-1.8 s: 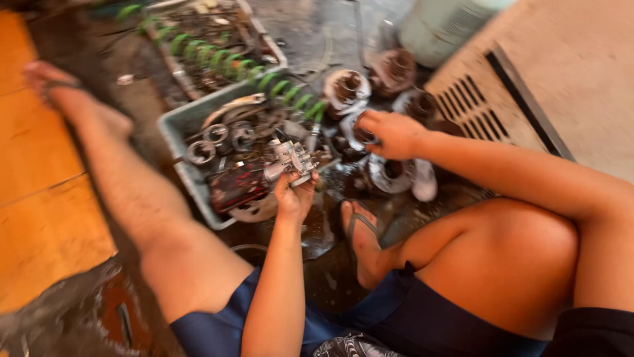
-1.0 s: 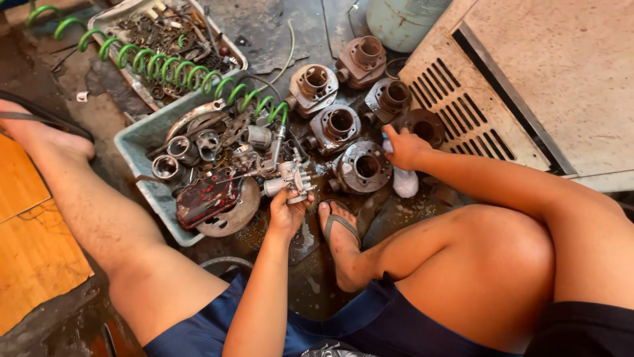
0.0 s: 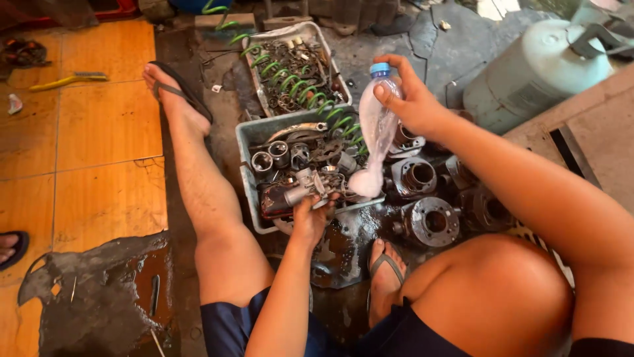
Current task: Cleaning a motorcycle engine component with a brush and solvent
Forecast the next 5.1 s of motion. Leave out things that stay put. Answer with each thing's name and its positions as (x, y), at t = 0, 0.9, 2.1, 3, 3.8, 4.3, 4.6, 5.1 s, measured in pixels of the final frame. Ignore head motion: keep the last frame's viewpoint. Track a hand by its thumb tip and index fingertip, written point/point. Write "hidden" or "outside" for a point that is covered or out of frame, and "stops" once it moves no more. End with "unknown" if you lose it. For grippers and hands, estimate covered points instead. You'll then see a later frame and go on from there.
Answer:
silver metal carburetor: (309, 187) (329, 190) (342, 203) (338, 202) (344, 202) (344, 203) stops
crumpled plastic bottle with blue cap: (375, 129) (409, 185) (469, 155) (409, 175) (414, 180) (417, 182) (410, 191) (414, 192)
left hand: (321, 201)/(323, 193) (342, 201)/(336, 190) (360, 211)/(358, 204) (352, 207)/(351, 203) (358, 213)/(354, 204) (356, 218)/(353, 207) (370, 223)/(358, 212) (366, 219)/(359, 212)
right hand: (378, 92)/(380, 62) (381, 178)/(381, 156) (440, 170)/(431, 161) (401, 188)/(384, 165) (394, 194)/(399, 168) (397, 196)/(403, 171) (389, 206)/(393, 179) (393, 204)/(400, 182)

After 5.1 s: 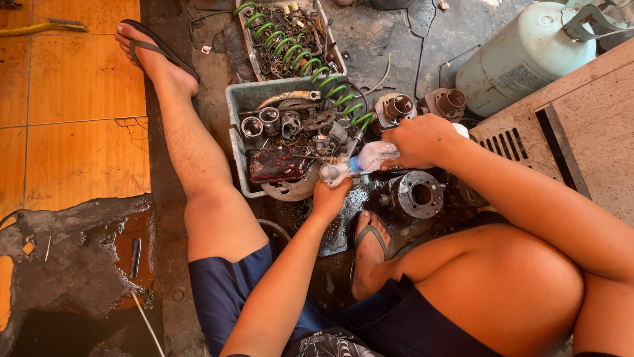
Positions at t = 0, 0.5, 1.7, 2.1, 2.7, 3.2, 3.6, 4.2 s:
silver metal carburetor: (336, 172) (336, 171) (323, 169) (323, 169) (325, 170) (327, 170) (330, 170) (343, 169)
crumpled plastic bottle with blue cap: (406, 150) (409, 149) (388, 138) (386, 141) (387, 143) (387, 146) (386, 133) (455, 198)
small paintbrush with black-tipped handle: hidden hidden (346, 193) (345, 193) (348, 195) (348, 197) (348, 196) (359, 194)
left hand: (355, 184)/(349, 178) (350, 180)/(348, 177) (326, 167)/(336, 166) (325, 167)/(335, 167) (328, 170)/(337, 172) (329, 170)/(338, 171) (331, 171)/(339, 171) (340, 173)/(347, 171)
right hand: (384, 164)/(391, 144) (380, 162)/(398, 149) (393, 152)/(381, 123) (400, 151)/(386, 128) (408, 148)/(395, 130) (406, 150)/(404, 139) (397, 149)/(396, 131) (455, 208)/(462, 194)

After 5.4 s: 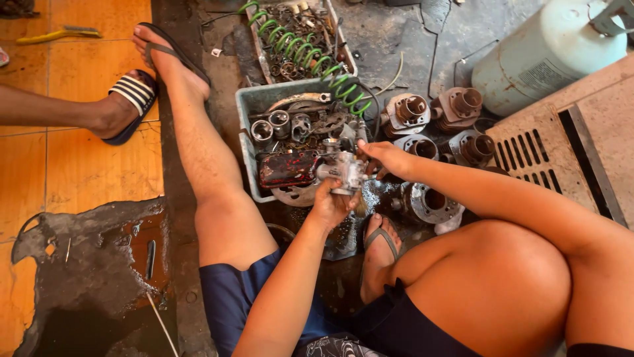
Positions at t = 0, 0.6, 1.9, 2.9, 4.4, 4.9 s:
silver metal carburetor: (342, 172) (344, 170) (346, 160) (335, 160) (333, 167) (336, 166)
small paintbrush with black-tipped handle: hidden (364, 188) (370, 153) (375, 154) (356, 195) (356, 195)
left hand: (340, 182)/(354, 174) (340, 185)/(356, 171) (339, 167)/(350, 168) (326, 167)/(346, 170) stops
right hand: (361, 141)/(356, 157) (339, 145)/(357, 162) (365, 147)/(365, 152) (370, 149)/(368, 152) (351, 203)/(354, 200) (350, 204)/(356, 198)

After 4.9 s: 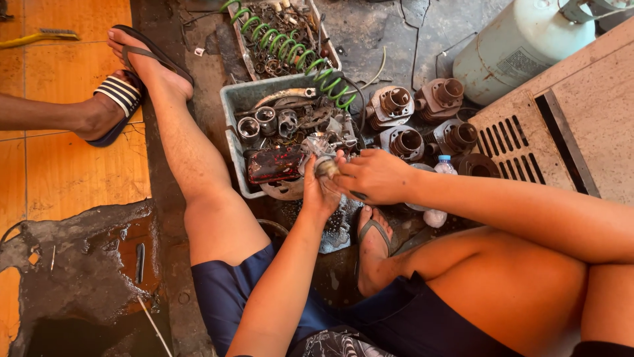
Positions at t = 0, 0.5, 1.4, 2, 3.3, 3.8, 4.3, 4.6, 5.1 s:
silver metal carburetor: (323, 157) (328, 157) (342, 166) (347, 167) (310, 108) (304, 124) (292, 130) (278, 126) (268, 111)
small paintbrush with black-tipped handle: (343, 180) (345, 181) (360, 150) (357, 147) (356, 99) (345, 123) (332, 145) (326, 125) (339, 79)
left hand: (315, 156)/(335, 154) (323, 155)/(342, 157) (354, 174)/(350, 174) (354, 180)/(333, 166) (330, 143)/(299, 101) (305, 155)/(286, 128) (294, 159)/(268, 131) (274, 156)/(258, 138) (283, 136)/(248, 112)
right hand: (337, 190)/(343, 184) (340, 188)/(348, 181) (357, 140)/(359, 152) (352, 149)/(351, 147) (343, 106)/(349, 99) (340, 127)/(353, 125) (329, 150)/(340, 142) (321, 126)/(331, 118) (343, 87)/(330, 82)

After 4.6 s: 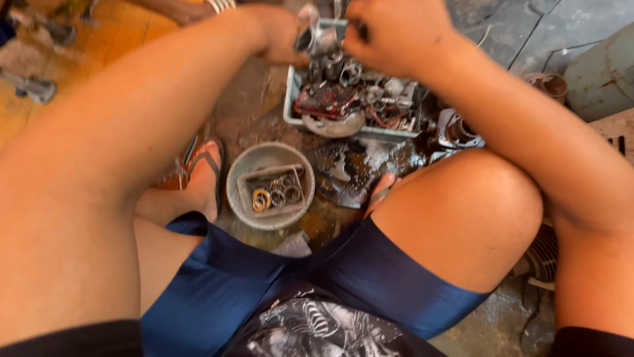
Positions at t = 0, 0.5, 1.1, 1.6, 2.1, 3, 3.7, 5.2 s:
silver metal carburetor: (321, 40) (314, 15) (330, 23) (341, 4) outside outside outside outside
small paintbrush with black-tipped handle: (356, 32) outside outside outside outside outside outside outside
left hand: (307, 67)/(300, 48) (315, 38)/(299, 18) (321, 7)/(328, 29) outside/(329, 0) outside (333, 1)/outside (336, 23)/outside (339, 3)/outside
right hand: (349, 30)/(364, 28) outside outside outside outside outside outside outside

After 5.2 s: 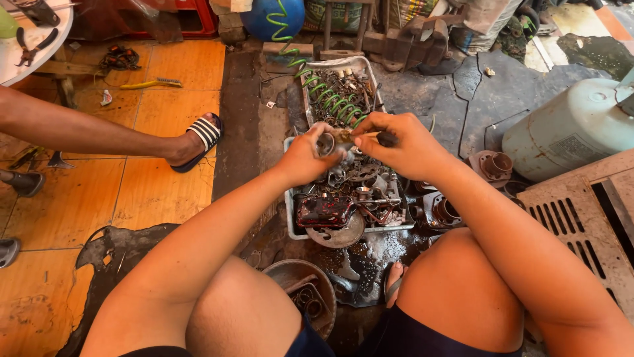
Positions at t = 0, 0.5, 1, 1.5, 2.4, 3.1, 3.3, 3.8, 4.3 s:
silver metal carburetor: (330, 143) (325, 137) (332, 139) (324, 131) (323, 130) (322, 127) (321, 128) (324, 130) (327, 132)
small paintbrush with black-tipped handle: (365, 137) (371, 123) (374, 128) (378, 129) (374, 134) (377, 127) (375, 132) (378, 130) (391, 122)
left hand: (347, 161)/(339, 141) (336, 143)/(327, 139) (331, 147)/(328, 144) (321, 124)/(316, 139) (326, 130)/(315, 141) (321, 125)/(310, 138) stops
right hand: (359, 138)/(357, 140) (370, 120)/(364, 125) (372, 123)/(364, 130) (375, 122)/(370, 134) (369, 126)/(365, 138) (374, 120)/(372, 132) (370, 123)/(369, 134) (373, 125)/(368, 134) (386, 111)/(378, 122)

